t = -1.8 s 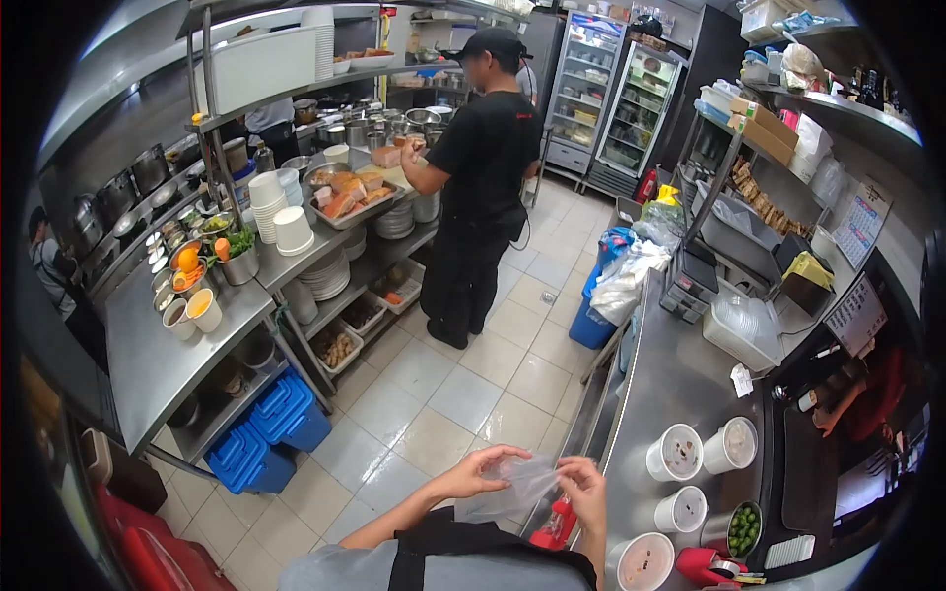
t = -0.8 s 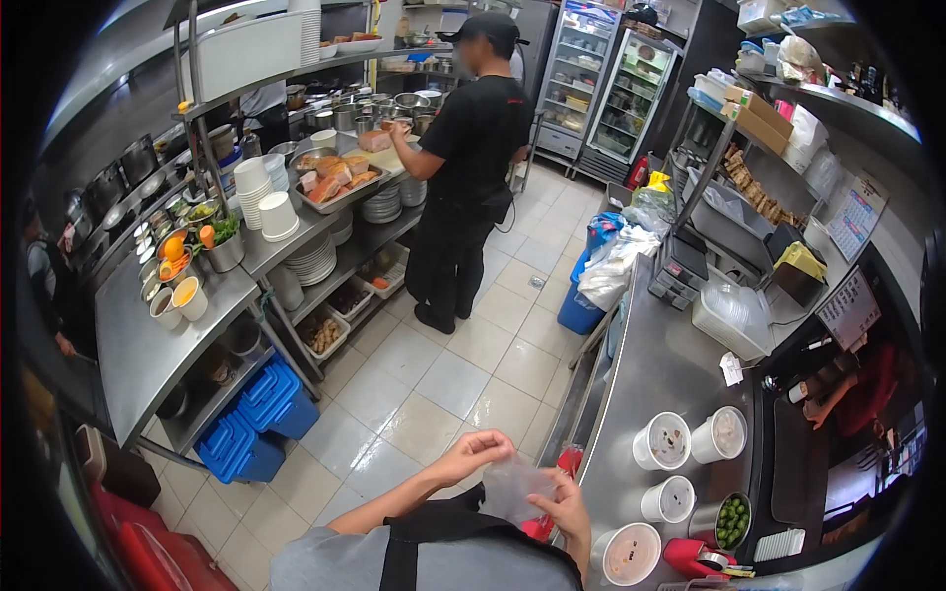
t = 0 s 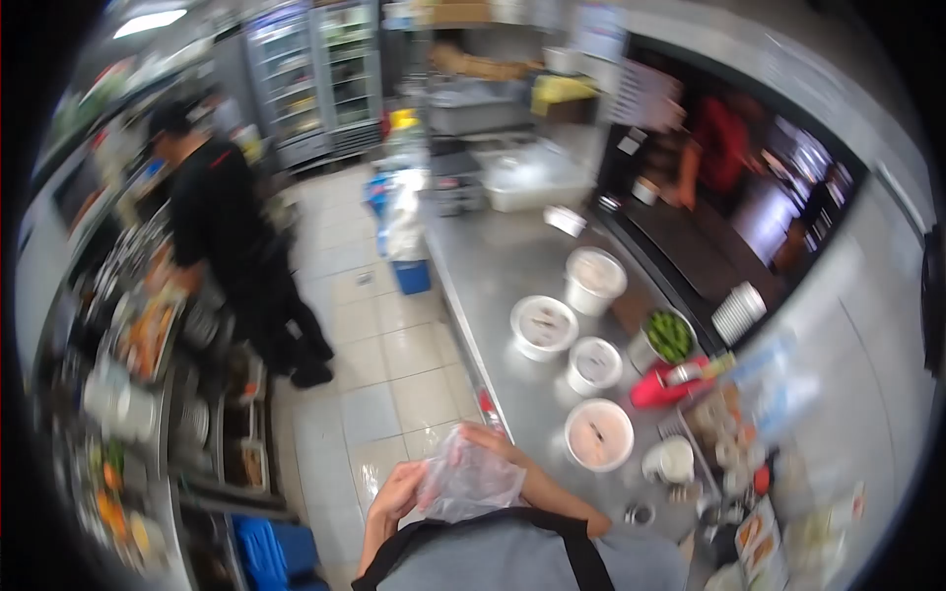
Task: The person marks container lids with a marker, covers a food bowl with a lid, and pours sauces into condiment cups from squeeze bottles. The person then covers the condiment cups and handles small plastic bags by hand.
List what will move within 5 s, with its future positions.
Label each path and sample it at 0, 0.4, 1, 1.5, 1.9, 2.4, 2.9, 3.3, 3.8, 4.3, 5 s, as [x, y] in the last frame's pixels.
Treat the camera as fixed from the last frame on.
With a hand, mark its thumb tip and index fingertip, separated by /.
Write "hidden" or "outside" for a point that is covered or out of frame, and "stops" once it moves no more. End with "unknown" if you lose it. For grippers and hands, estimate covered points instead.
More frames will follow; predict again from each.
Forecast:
small clear plastic bag: [467, 479] [473, 487] [560, 490] [607, 511] [606, 519] [602, 508] [601, 506] [600, 504] [611, 507] [612, 510] [630, 509]
small condiment cup of dark sauce: [639, 514] [639, 514] [639, 514] [639, 514] [639, 514] [639, 514] [639, 514] [638, 513] [660, 512] [612, 515] [619, 513]
left hand: [419, 465]/[436, 476] [430, 457]/[449, 436] [514, 453]/[546, 447] [582, 480]/[607, 489] [573, 542]/[586, 514] [604, 498]/[592, 491] [570, 492]/[587, 488] [581, 501]/[597, 486] [589, 514]/[608, 490] [596, 525]/[620, 501] [605, 522]/[637, 495]
right hand: [464, 433]/[452, 443] [491, 494]/[477, 489] [599, 505]/[575, 502] [622, 556]/[614, 550] [595, 558]/[610, 547] [598, 547]/[609, 532] [604, 529]/[621, 508] [630, 522]/[648, 515] [654, 520]/[670, 516] [608, 528]/[626, 519] [623, 517]/[628, 512]

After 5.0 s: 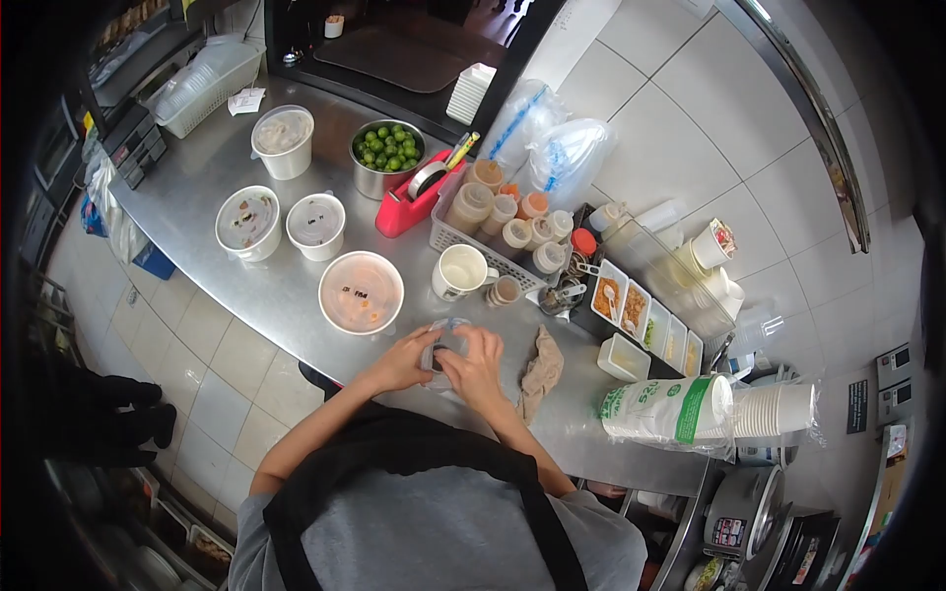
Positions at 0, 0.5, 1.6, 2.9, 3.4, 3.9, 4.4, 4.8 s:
small clear plastic bag: [443, 352] [442, 360] [441, 357] [469, 334] [444, 319] [454, 334] [465, 332] [462, 344]
left hand: [428, 380]/[442, 331] [438, 390]/[445, 328] [448, 373]/[451, 333] [454, 383]/[461, 330] [457, 361]/[461, 334] [464, 365]/[463, 340] [460, 370]/[467, 349] [453, 359]/[458, 342]
right hand: [442, 364]/[443, 357] [446, 362]/[443, 352] [440, 339]/[435, 332] [445, 384]/[477, 310] [430, 342]/[443, 311] [451, 331]/[457, 311] [441, 373]/[451, 322] [455, 345]/[454, 331]

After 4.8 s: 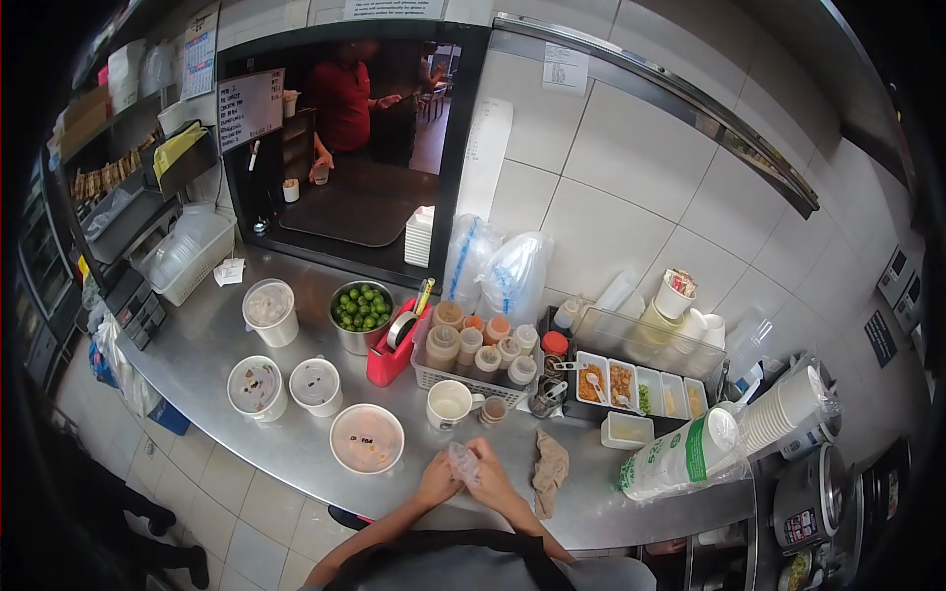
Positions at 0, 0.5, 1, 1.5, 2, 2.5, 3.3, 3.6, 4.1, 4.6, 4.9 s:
small clear plastic bag: [464, 464] [473, 478] [462, 480] [471, 445] [460, 484] [443, 471] [468, 473] [470, 459] [461, 432] [470, 433] [473, 433]
left hand: [463, 479]/[464, 463] [464, 478]/[465, 471] [457, 485]/[458, 467] [462, 481]/[457, 481] [442, 502]/[437, 492] [406, 460]/[408, 451] [442, 508]/[445, 483] [441, 487]/[439, 455] [429, 455]/[428, 446] [438, 452]/[441, 446] [444, 456]/[442, 450]
right hand: [453, 466]/[450, 455] [471, 489]/[484, 440] [472, 489]/[475, 445] [466, 485]/[492, 424] [480, 483]/[478, 475] [448, 484]/[454, 507] [453, 462]/[452, 447] [466, 441]/[470, 440] [459, 437]/[462, 404] [436, 461]/[468, 423] [446, 460]/[466, 426]

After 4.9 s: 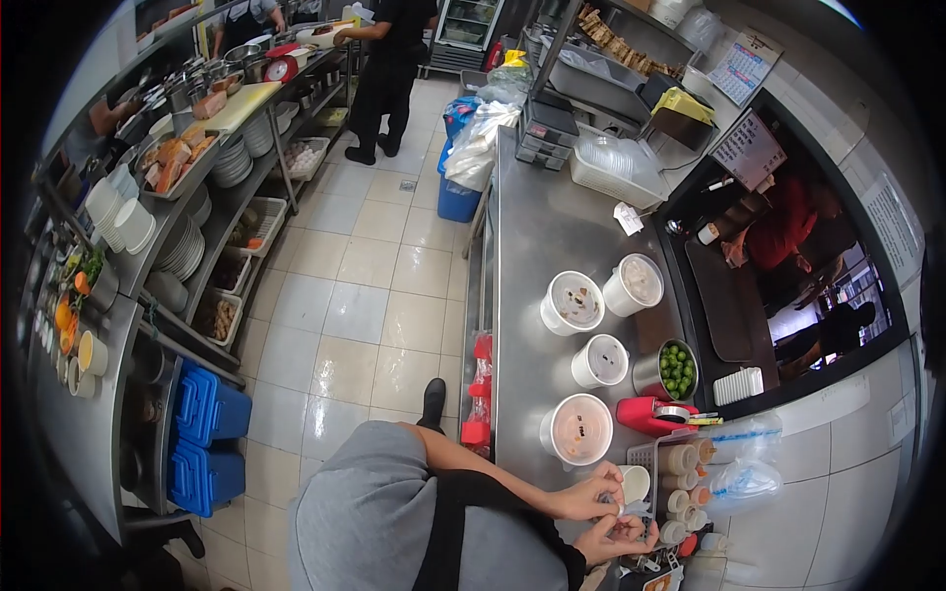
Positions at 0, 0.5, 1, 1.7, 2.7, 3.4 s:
small clear plastic bag: [631, 523] [592, 528] [594, 524] [573, 558] [575, 510] [575, 510]
small condiment cup of dark sauce: hidden hidden hidden [564, 557] [570, 510] [570, 510]
left hand: [614, 513]/[617, 508] [606, 515]/[598, 523] [601, 528]/[596, 522] [601, 562]/[589, 569] [527, 507]/[545, 506] [374, 361]/[391, 365]
right hand: [617, 517]/[657, 522] [606, 527]/[639, 514] [607, 532]/[628, 512] [614, 563]/[627, 553] [566, 576]/[574, 580] [461, 390]/[473, 377]

